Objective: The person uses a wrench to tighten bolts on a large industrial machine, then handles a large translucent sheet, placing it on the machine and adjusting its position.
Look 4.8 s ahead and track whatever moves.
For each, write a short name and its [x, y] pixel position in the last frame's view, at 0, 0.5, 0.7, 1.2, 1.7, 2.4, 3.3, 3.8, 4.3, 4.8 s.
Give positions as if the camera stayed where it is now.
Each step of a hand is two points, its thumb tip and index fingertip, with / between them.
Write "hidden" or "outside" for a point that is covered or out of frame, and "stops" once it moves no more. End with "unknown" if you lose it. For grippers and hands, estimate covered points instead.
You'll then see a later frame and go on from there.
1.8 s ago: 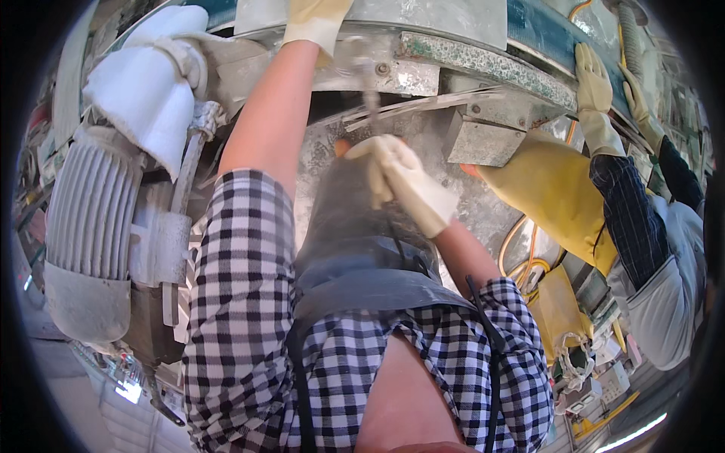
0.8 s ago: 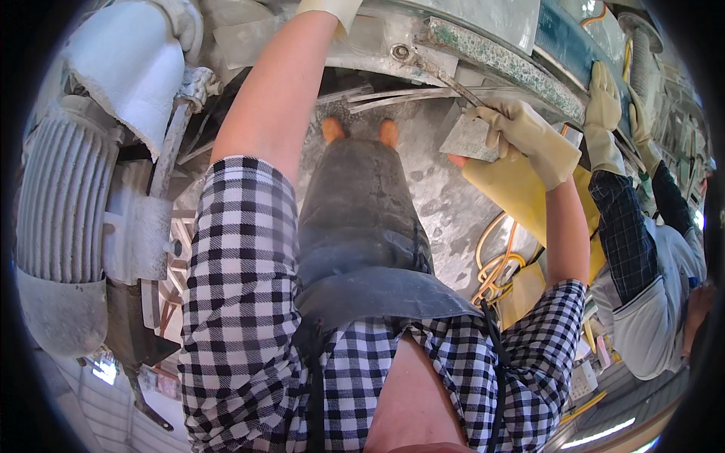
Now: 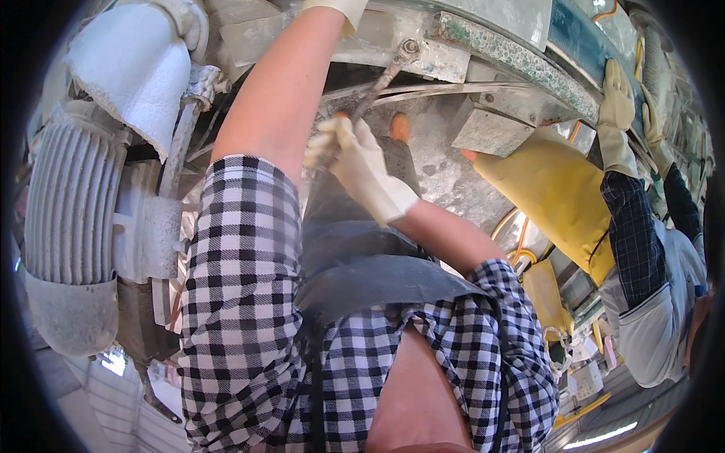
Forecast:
long metal combination wrench: [366, 102] [411, 107] [456, 104] [477, 76] [419, 116] [407, 107] [470, 92] [458, 99] [369, 96] [430, 110]
right hand: [348, 122]/[335, 130] [408, 143]/[388, 159] [469, 129]/[463, 146] [502, 88]/[504, 111] [421, 136]/[409, 153] [404, 132]/[385, 150] [489, 103]/[492, 127] [466, 113]/[467, 133] [359, 106]/[327, 123] [433, 129]/[414, 148]

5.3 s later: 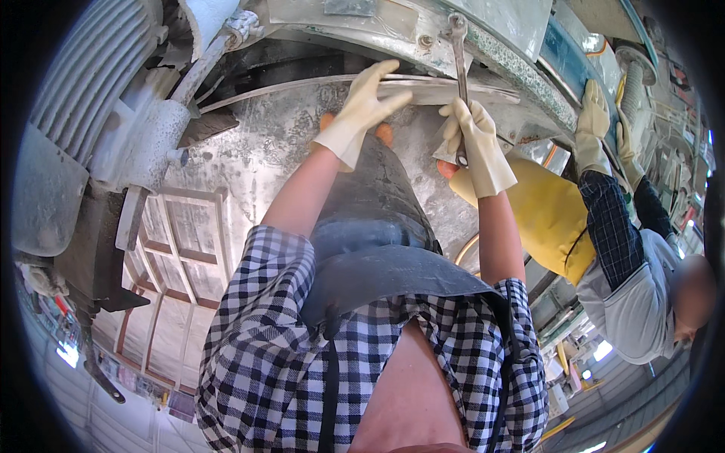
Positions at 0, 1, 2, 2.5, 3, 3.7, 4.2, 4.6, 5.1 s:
long metal combination wrench: [462, 84] [487, 100] [465, 82] [471, 85] [470, 86] [472, 87] [477, 77] [442, 96] [448, 95]
left hand: [401, 88]/[395, 68] [202, 134]/[198, 130] [333, 112]/[329, 91] [405, 47]/[410, 44] [414, 46]/[412, 61] [406, 53]/[410, 56] [409, 52]/[411, 49] stops
right hand: [457, 101]/[447, 114] [483, 121]/[474, 134] [475, 95]/[468, 121] [480, 99]/[475, 124] [480, 98]/[474, 125] [482, 105]/[477, 123] [490, 92]/[490, 114] [442, 113]/[428, 134] [451, 111]/[437, 133]

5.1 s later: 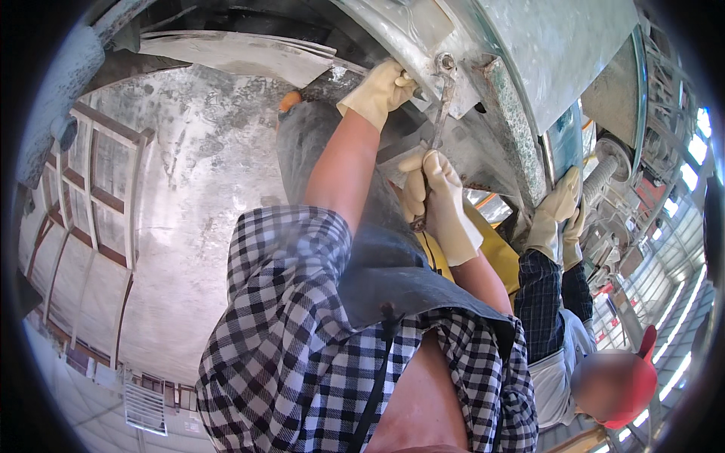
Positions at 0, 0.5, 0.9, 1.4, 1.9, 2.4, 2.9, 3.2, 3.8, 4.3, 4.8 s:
long metal combination wrench: [437, 131] [394, 110] [359, 25] [462, 110] [477, 129] [486, 119] [435, 126] [410, 114] [470, 119] [476, 132] [465, 133]
right hand: [431, 150]/[405, 167] [390, 109]/[349, 113] outside [463, 129]/[429, 136] [490, 147]/[473, 170] [494, 136]/[489, 164] [423, 146]/[397, 164] [389, 120]/[358, 124] [475, 149]/[444, 154] [485, 149]/[471, 164] [472, 153]/[461, 173]

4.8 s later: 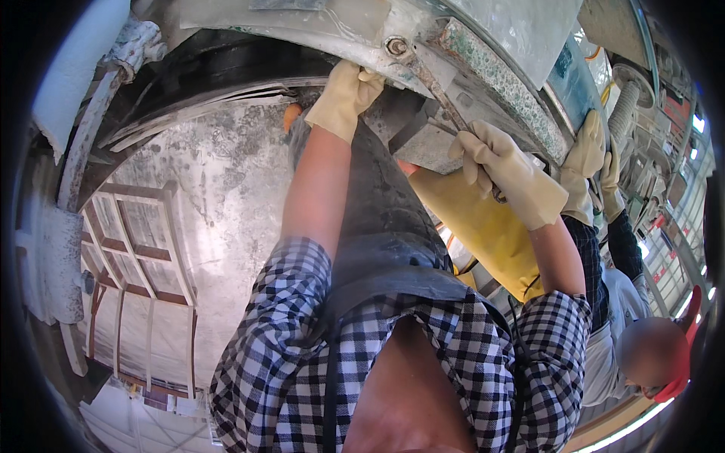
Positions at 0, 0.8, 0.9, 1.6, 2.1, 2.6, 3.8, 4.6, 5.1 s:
long metal combination wrench: [452, 112] [399, 136] [385, 132] [363, 129] [363, 130] [367, 123] [455, 113] [454, 105] [422, 117]
right hand: [465, 133]/[460, 156] [390, 159]/[368, 188] [370, 156]/[342, 181] [341, 140]/[305, 175] [349, 139]/[316, 184] [342, 146]/[312, 185] [475, 135]/[464, 160] [469, 120]/[470, 132] [424, 162]/[429, 161]

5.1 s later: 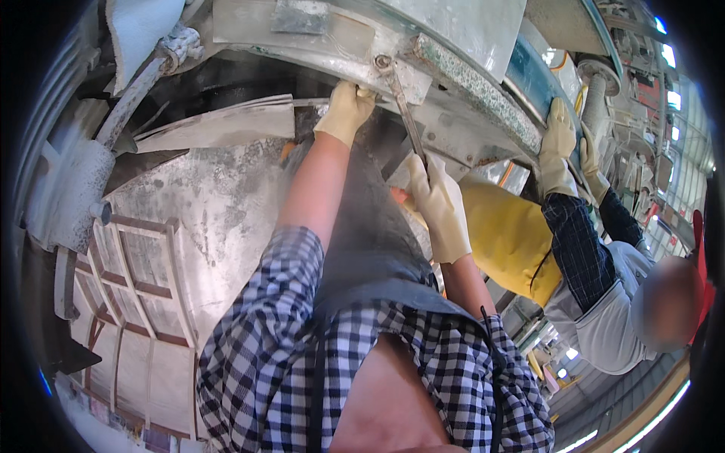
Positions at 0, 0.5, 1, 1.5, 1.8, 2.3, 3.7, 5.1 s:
long metal combination wrench: [410, 127] [399, 127] [405, 128] [373, 134] [368, 125] [320, 107] [341, 86] [401, 16]
left hand: [357, 78]/[359, 74] [352, 79]/[356, 75] [355, 82]/[360, 78] [314, 159]/[334, 143] [232, 206]/[251, 207] [178, 260]/[197, 258] [183, 262]/[199, 260] [252, 125]/[257, 127]
right hand: [416, 164]/[420, 165] [416, 149]/[405, 179] [410, 146]/[410, 183] [354, 153]/[335, 185] [341, 157]/[324, 188] [279, 115]/[249, 136] [296, 78]/[293, 125] [423, 64]/[423, 76]

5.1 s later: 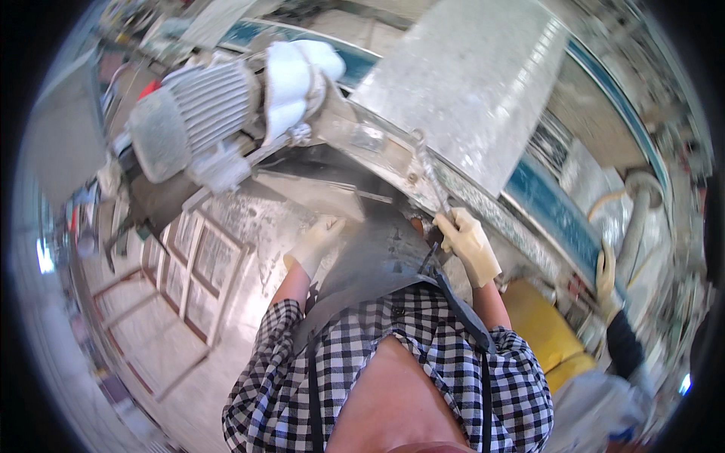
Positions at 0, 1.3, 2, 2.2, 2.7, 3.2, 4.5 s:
long metal combination wrench: [434, 185] [221, 279] hidden hidden hidden hidden [93, 168]
left hand: [341, 223]/[344, 226] [250, 372]/[259, 371] [212, 302]/[221, 306] [175, 267]/[185, 267] [163, 245]/[170, 246] [170, 210]/[177, 213] [144, 204]/[150, 205]
right hand: [437, 218]/[441, 226] [207, 271]/[212, 279] [164, 202]/[167, 205] [165, 180]/[167, 181] [133, 167]/[136, 167] [127, 148]/[130, 149] [95, 163]/[97, 167]

